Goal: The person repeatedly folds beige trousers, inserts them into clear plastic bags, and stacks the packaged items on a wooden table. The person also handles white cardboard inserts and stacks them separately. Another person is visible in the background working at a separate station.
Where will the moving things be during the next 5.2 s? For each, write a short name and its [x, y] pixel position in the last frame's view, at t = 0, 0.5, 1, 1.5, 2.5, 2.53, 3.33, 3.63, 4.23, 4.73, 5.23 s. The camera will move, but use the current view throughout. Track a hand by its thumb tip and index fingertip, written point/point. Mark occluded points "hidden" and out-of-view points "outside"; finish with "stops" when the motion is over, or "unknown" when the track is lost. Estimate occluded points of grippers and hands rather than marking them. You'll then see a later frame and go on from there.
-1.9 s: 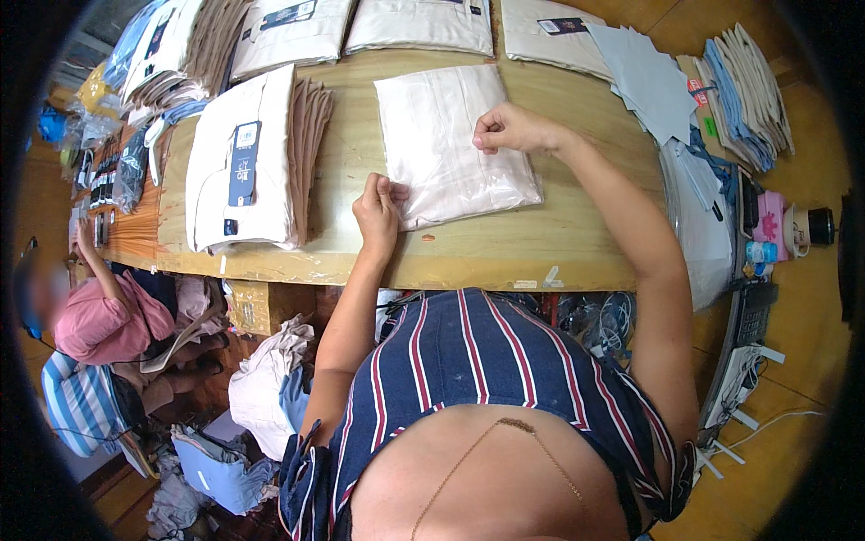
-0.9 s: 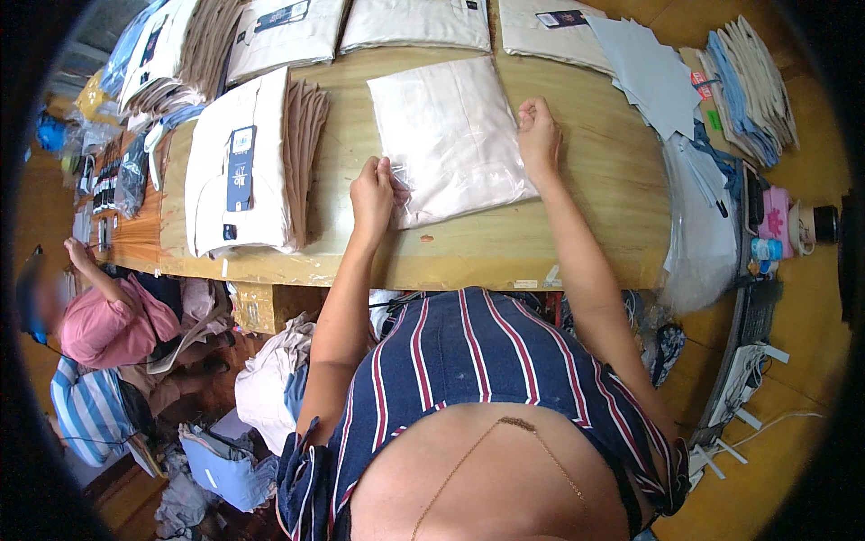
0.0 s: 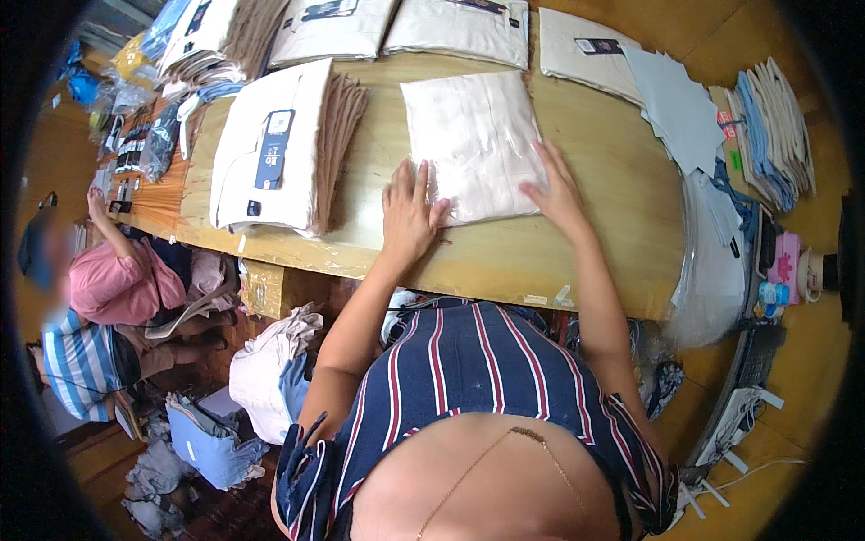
bagged folded beige garment: [473, 146] [484, 149] [497, 224] [496, 222] [485, 200] stops
left hand: [439, 206]/[425, 169] [390, 181]/[387, 165] [481, 173]/[462, 141] [505, 204]/[494, 170] [442, 229]/[431, 203] [440, 228]/[431, 204] [439, 227]/[443, 209] [438, 230]/[443, 208] stops
right hand: [530, 185]/[539, 145] [586, 182]/[589, 162] [535, 153]/[555, 129] unknown

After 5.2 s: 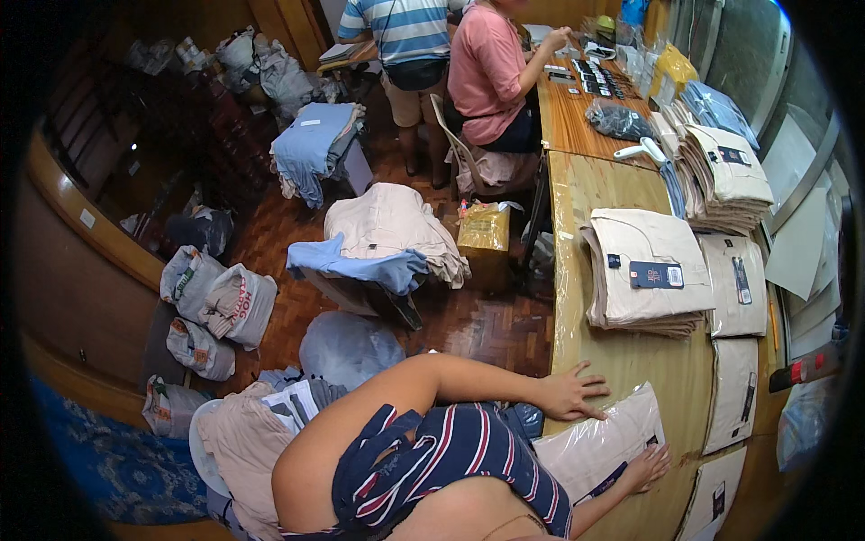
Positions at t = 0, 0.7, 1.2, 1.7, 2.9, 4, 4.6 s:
bagged folded beige garment: [601, 449] [601, 449] [601, 449] [601, 449] [601, 449] [669, 440] [751, 275]
left hand: [584, 415]/[603, 417] [584, 415]/[605, 416] [583, 414]/[605, 416] [672, 380]/[683, 370] [726, 283]/[717, 283] [659, 401]/[660, 402] [746, 247]/[734, 223]

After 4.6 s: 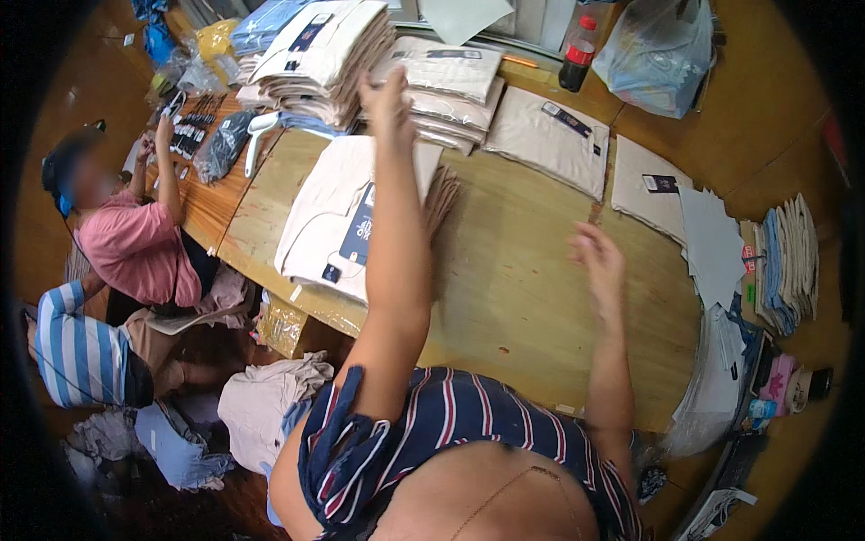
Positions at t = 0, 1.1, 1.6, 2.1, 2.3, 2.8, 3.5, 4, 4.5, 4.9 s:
folded beige garment with navy tag: [345, 216] [360, 213] [551, 310] [565, 313] stops
clear plastic bag: hidden hidden hidden hidden hidden [692, 387] [702, 336] [639, 328] [639, 330] [636, 339]
white cardboard insert: hidden hidden hidden hidden hidden hidden [706, 328] [648, 313] stops
left hand: [400, 73]/[369, 71] [296, 251]/[286, 223] [475, 347]/[476, 326] [557, 333]/[576, 311] [560, 332]/[579, 308] [624, 366]/[643, 347] [629, 332]/[639, 300] [625, 345]/[648, 338] [619, 394]/[642, 382] [631, 386]/[647, 377]
right hand: [580, 239]/[577, 224] [392, 257]/[398, 223] [574, 352]/[591, 321] [643, 374]/[649, 363] [699, 398]/[707, 397] [691, 392]/[696, 394] [676, 374]/[683, 364] [630, 407]/[645, 390] [640, 403]/[643, 398] [624, 430]/[632, 425]

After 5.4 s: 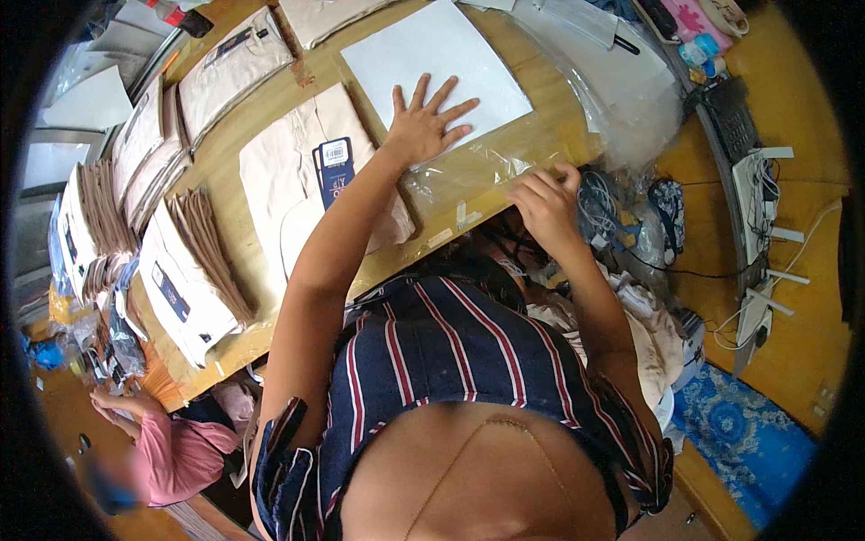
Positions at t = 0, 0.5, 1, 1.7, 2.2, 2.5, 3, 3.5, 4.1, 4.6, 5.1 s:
clear plastic bag: [453, 115] [459, 120] [485, 164] [491, 164] [429, 149] [431, 155] [433, 172] [406, 191] [319, 251] [315, 256] [310, 256]
white cardboard insert: [446, 77] [448, 81] [498, 144] [504, 146] [436, 133] [443, 143] [447, 169] [428, 187] outside [384, 11] [384, 11]
right hand: [513, 199]/[515, 194] [497, 213]/[496, 207] [546, 231]/[545, 213] [565, 238]/[566, 214] [554, 200]/[558, 184] [522, 193]/[529, 188] [528, 216]/[525, 209] [520, 206]/[511, 205] [402, 37]/[387, 18] [317, 147]/[278, 119] [414, 177]/[382, 137]

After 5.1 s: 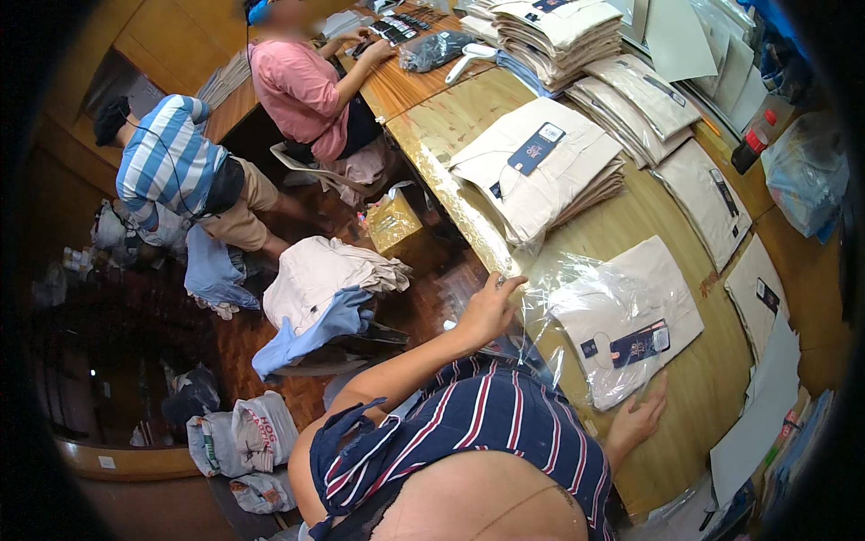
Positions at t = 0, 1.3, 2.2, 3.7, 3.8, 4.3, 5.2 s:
folded beige garment with navy tag: [626, 321] [626, 321] [626, 321] [623, 340] [623, 340] [661, 289] [682, 367]
clear plastic bag: [588, 325] [723, 305] [797, 255] [662, 279] [661, 281] [645, 299] [688, 365]
left hand: [514, 306]/[526, 277] [736, 189]/[765, 183] [747, 127]/[731, 94] [582, 284]/[583, 284] [573, 292]/[574, 292] [550, 328]/[557, 332] [746, 328]/[750, 328]

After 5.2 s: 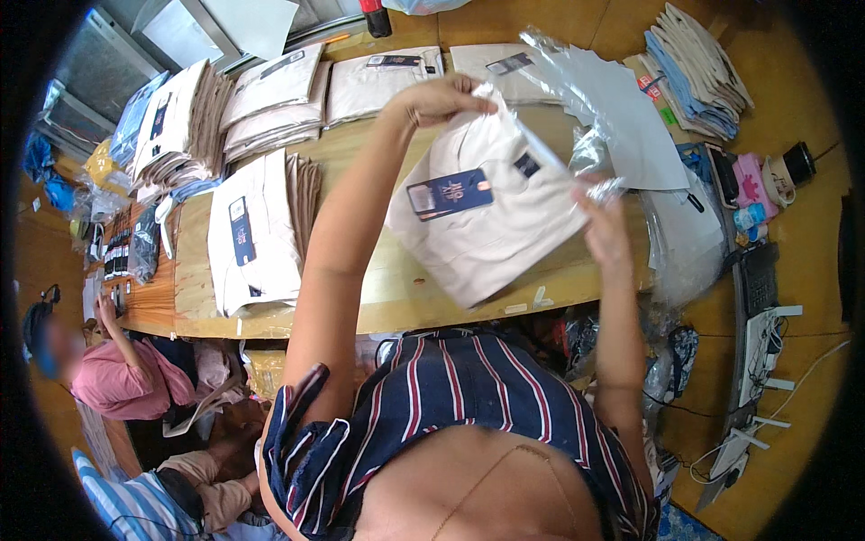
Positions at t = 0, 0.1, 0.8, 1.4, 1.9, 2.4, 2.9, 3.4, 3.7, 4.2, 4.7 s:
folded beige garment with navy tag: [487, 203] [514, 153] [508, 193] [509, 193] [513, 194] [498, 183] [521, 171] [505, 244] [507, 233] [506, 231] [502, 251]
clear plastic bag: [497, 189] [520, 136] [506, 205] [509, 195] [513, 196] [498, 186] [521, 171] [505, 245] [507, 236] [506, 235] [502, 252]
left hand: [495, 111]/[502, 104] [484, 89]/[492, 71] [446, 261]/[447, 255] [457, 204]/[446, 205] [453, 196]/[443, 170] [447, 243]/[439, 210] [434, 169]/[437, 162] [503, 203]/[493, 175] [507, 218]/[502, 190] [506, 221]/[499, 192] [456, 191]/[436, 166]
right hand: [574, 195]/[579, 176] [603, 155]/[604, 139] [561, 263]/[561, 260] [565, 224]/[569, 230] [564, 226]/[576, 206] [553, 258]/[567, 227] [593, 186]/[599, 172] [528, 187]/[547, 168] [517, 202]/[530, 183] [517, 204]/[529, 184] [551, 205]/[581, 192]

